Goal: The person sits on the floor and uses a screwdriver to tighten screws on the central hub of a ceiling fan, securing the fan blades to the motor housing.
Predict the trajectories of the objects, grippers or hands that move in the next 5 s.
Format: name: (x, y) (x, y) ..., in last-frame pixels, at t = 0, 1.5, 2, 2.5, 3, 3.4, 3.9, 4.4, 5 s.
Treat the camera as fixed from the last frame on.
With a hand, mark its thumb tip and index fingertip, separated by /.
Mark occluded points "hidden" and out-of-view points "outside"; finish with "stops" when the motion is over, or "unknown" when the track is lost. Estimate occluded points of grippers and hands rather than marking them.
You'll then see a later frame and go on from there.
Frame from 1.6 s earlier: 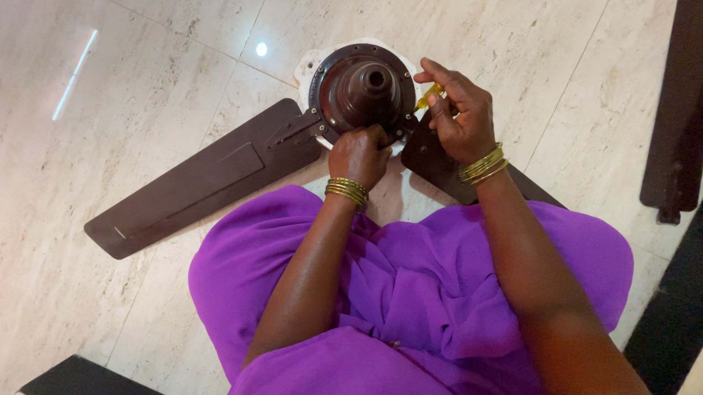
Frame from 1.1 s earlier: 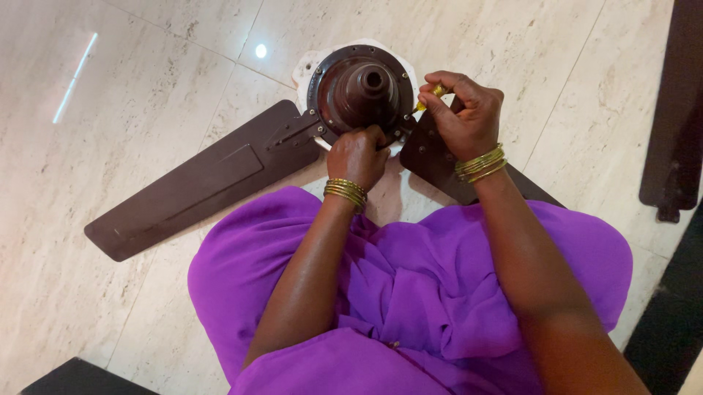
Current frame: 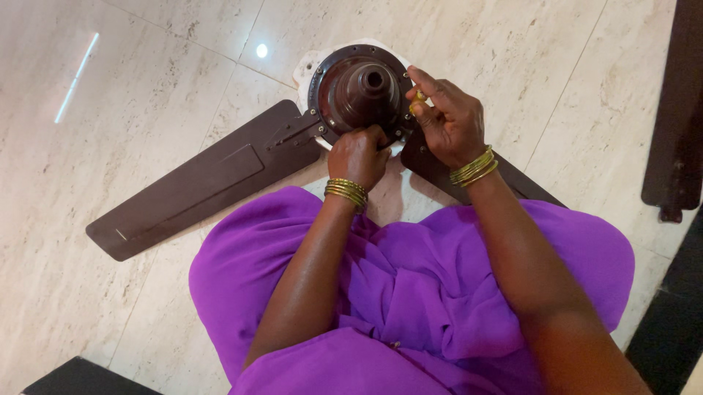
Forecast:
yellow-handled screwdriver: (417, 102) (418, 105) (421, 100) (419, 100) (417, 106) (416, 105) (416, 104) (418, 106) (435, 112)
right hand: (411, 99)/(411, 67) (413, 93)/(413, 62) (420, 94)/(422, 70) (423, 93)/(418, 59) (413, 95)/(417, 80) (410, 98)/(414, 70) (418, 98)/(411, 71) (415, 96)/(421, 82) (446, 96)/(447, 94)

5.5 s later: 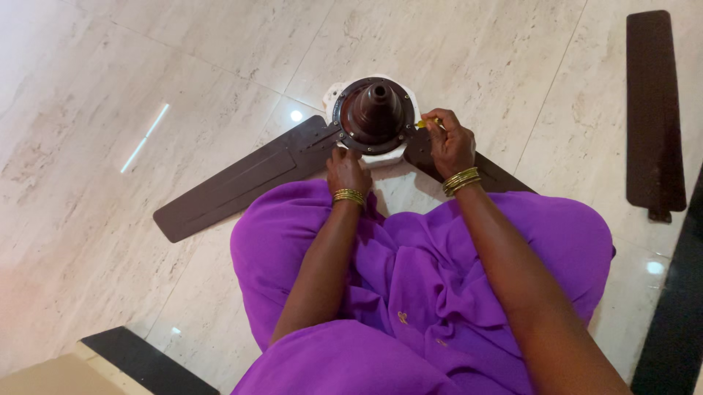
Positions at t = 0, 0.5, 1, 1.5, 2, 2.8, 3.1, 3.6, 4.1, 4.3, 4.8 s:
yellow-handled screwdriver: (423, 124) (421, 131) (418, 131) (423, 133) (425, 128) (417, 121) (415, 120) (411, 115) (413, 114) stops
left hand: (366, 171)/(358, 154) (374, 200)/(370, 193) (391, 223)/(382, 215) (408, 227)/(395, 238) (410, 226)/(405, 229) (391, 190)/(385, 176) (382, 192)/(369, 152) (382, 192)/(376, 161) (382, 191)/(381, 181) stops
right hand: (428, 119)/(428, 114) (425, 126)/(429, 122) (424, 127)/(428, 122) (428, 128)/(430, 124) (428, 125)/(432, 122) (420, 113)/(428, 102) (419, 114)/(423, 97) (415, 115)/(418, 95) (419, 107)/(427, 80) (417, 108)/(420, 79) (418, 102)/(418, 84)

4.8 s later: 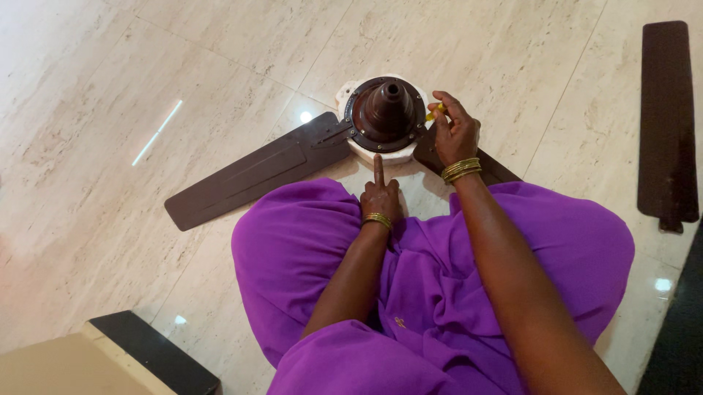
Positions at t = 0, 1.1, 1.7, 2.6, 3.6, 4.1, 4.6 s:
right hand: (436, 109)/(437, 92) (434, 115)/(436, 93) (435, 114)/(435, 103) (438, 116)/(442, 106) (428, 118)/(434, 111) (425, 118)/(430, 112) (425, 118)/(428, 108)

